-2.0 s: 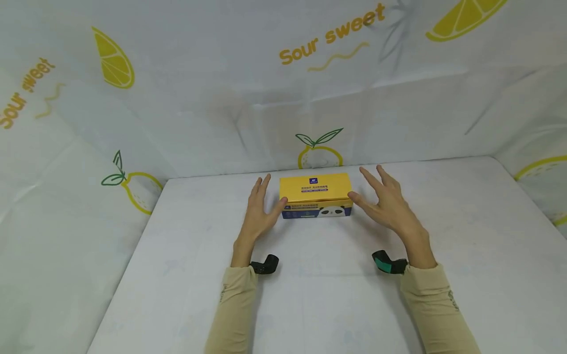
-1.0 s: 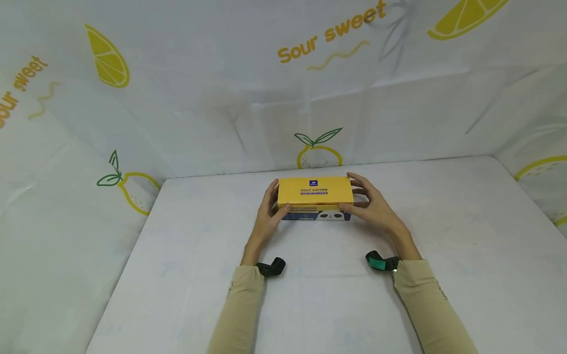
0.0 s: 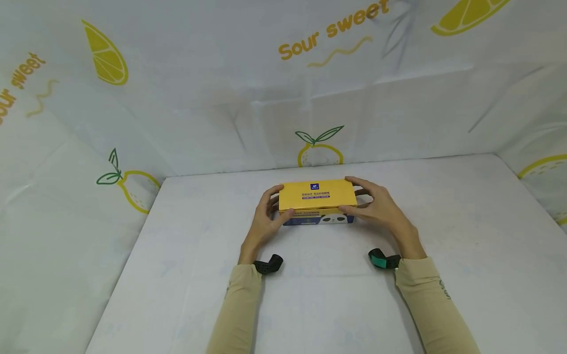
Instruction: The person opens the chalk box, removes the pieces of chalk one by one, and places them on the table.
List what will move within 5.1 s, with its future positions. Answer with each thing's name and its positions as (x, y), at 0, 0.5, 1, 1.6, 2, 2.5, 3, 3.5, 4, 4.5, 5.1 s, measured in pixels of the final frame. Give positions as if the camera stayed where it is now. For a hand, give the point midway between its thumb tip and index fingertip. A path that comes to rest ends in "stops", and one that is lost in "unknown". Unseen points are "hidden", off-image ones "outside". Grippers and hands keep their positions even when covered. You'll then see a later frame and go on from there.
right hand: (350, 194) (350, 194) (350, 194) (351, 189) (354, 188) (360, 188) (354, 187) (351, 187) (350, 188) (348, 194) (349, 194)

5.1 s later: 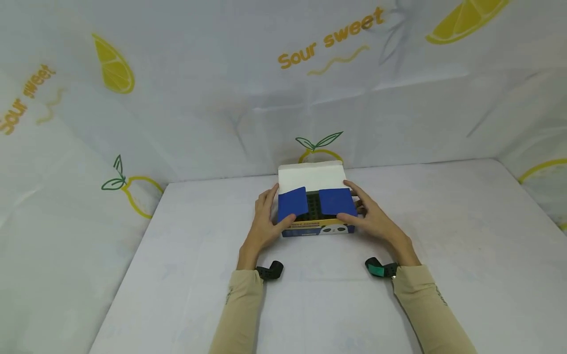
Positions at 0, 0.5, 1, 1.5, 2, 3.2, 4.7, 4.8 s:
left hand: (294, 198) (313, 196) (281, 188) (269, 208) (292, 201) stops
right hand: (348, 198) (349, 198) (349, 199) (349, 199) (349, 199) (333, 191) (343, 194) (343, 193)

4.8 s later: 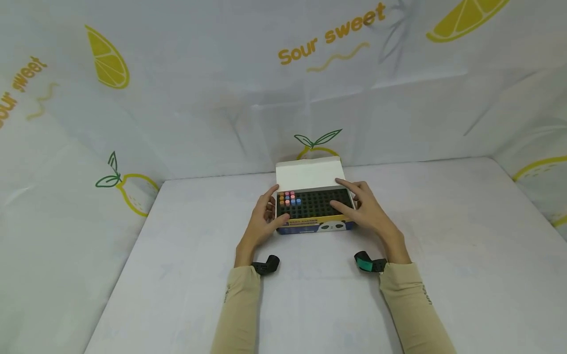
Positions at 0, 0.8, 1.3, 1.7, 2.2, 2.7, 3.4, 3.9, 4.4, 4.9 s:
blue chalk stick: (299, 202) (299, 202) (299, 202) (299, 202) (299, 201) (298, 199) (320, 195) (363, 229) (373, 243) (371, 242)
right hand: (342, 192) (344, 185) (306, 193) (307, 202) (306, 204) (304, 199) (330, 186) (370, 220) (380, 231) (379, 230)

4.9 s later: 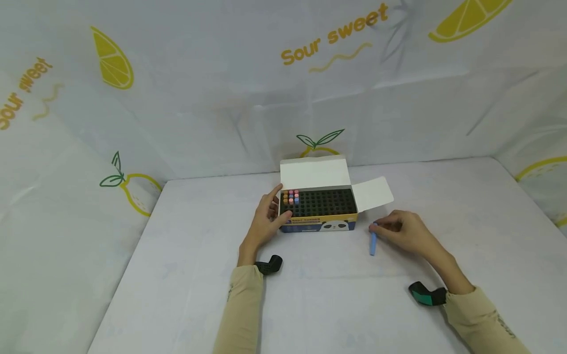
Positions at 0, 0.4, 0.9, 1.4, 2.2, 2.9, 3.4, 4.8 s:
right hand: (381, 230) (377, 231) (378, 230) (396, 215) (317, 193) (303, 199) (304, 203) (300, 186)

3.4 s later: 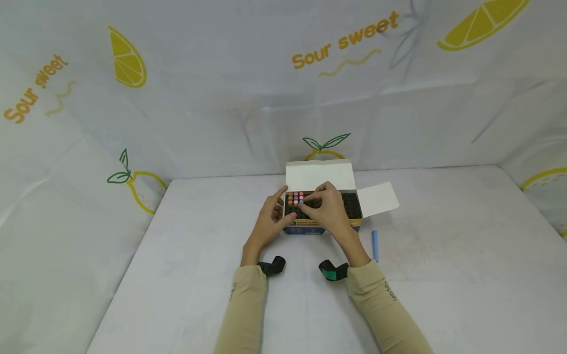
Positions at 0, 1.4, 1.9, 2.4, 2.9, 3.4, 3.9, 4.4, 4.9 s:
blue chalk stick: (301, 202) (301, 193) (307, 200) (322, 208) (351, 223) (386, 246) (392, 247) stops
right hand: (308, 205) (305, 188) (313, 191) (329, 201) (357, 215) (388, 233) stops

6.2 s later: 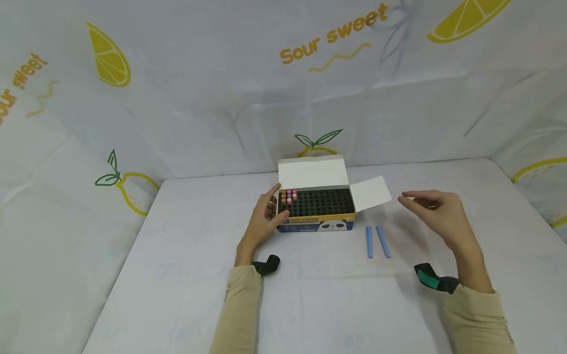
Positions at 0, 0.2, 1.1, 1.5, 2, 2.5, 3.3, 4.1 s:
right hand: (410, 201) (407, 188) (310, 187) (300, 195) (302, 198) (300, 192) (298, 188) (309, 189)

